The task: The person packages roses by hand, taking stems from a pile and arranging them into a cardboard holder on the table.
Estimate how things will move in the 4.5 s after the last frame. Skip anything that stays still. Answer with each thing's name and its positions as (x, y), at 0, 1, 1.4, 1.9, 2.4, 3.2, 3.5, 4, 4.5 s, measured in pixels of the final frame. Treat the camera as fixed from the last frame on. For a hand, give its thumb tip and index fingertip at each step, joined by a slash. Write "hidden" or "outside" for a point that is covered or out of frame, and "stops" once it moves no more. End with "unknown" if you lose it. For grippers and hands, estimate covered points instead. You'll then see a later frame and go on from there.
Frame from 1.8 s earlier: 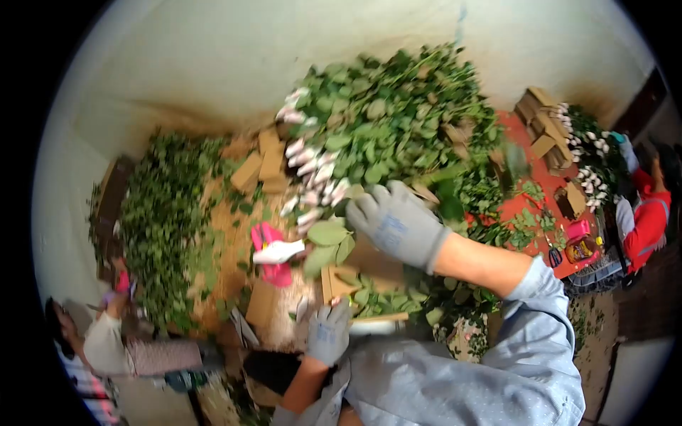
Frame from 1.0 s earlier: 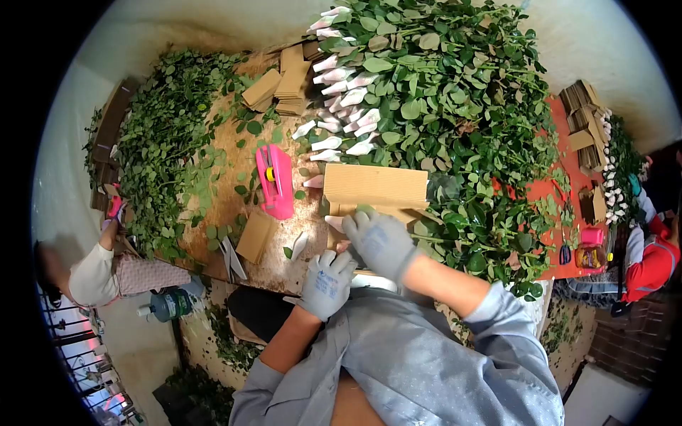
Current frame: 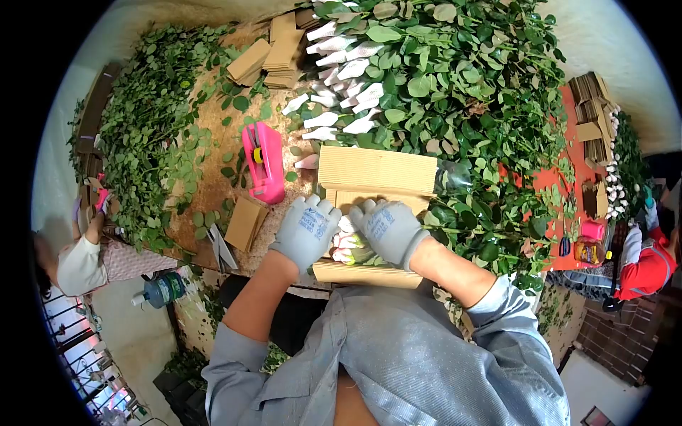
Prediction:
pink rose with leafy stem: hidden hidden hidden hidden hidden (424, 41) (431, 53) (388, 173) (378, 209)
left hand: (330, 229)/(331, 219) (310, 224)/(310, 218) (345, 268)/(352, 243) (347, 269)/(355, 252) (352, 275)/(356, 256) (349, 272)/(358, 259) (352, 275)/(360, 259) (346, 271)/(356, 257) (349, 272)/(355, 256)
right hand: (367, 226)/(358, 212) (364, 223)/(355, 209) (362, 232)/(356, 214) (365, 229)/(353, 213) (368, 230)/(352, 209) (428, 52)/(424, 44) (439, 59)/(436, 50) (425, 181)/(431, 167) (419, 227)/(420, 211)

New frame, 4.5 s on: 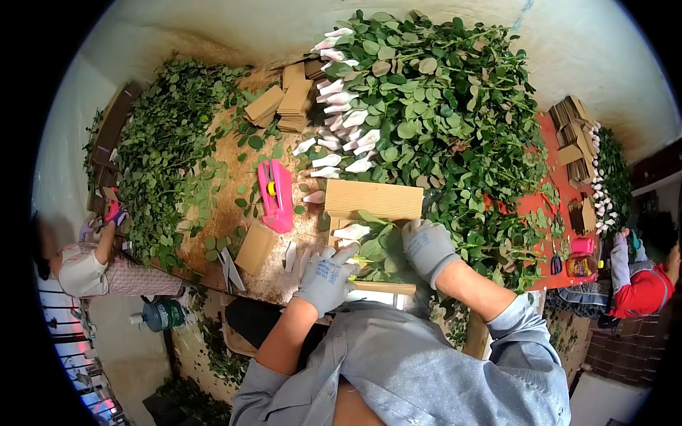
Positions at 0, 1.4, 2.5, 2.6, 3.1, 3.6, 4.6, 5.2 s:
pink rose with leafy stem: (375, 232) (352, 233) (345, 233) (344, 233) (353, 235) stops
rose with white bud sleeve: hidden hidden hidden hidden hidden hidden (402, 144) (392, 208)
left hand: (350, 286)/(355, 272) (331, 236)/(331, 231) (358, 266)/(359, 247) stops
right hand: (410, 247)/(410, 233) (368, 242)/(364, 226) (367, 242)/(359, 226) (366, 242)/(359, 226) (381, 166)/(379, 149) (397, 96)/(397, 86) (408, 148)/(406, 145) (423, 223)/(420, 211)

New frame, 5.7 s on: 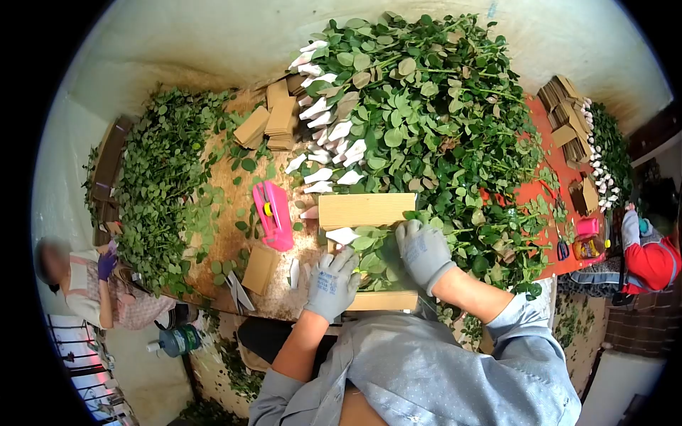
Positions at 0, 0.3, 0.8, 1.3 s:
rose with white bud sleeve: (373, 233) (350, 235) stops
left hand: (357, 276)/(356, 259) (356, 277)/(355, 262) (346, 266)/(347, 248) (330, 244)/(330, 238)
right hand: (409, 245)/(408, 231) (377, 258)/(371, 231) (362, 241)/(359, 231) (361, 239)/(358, 230)

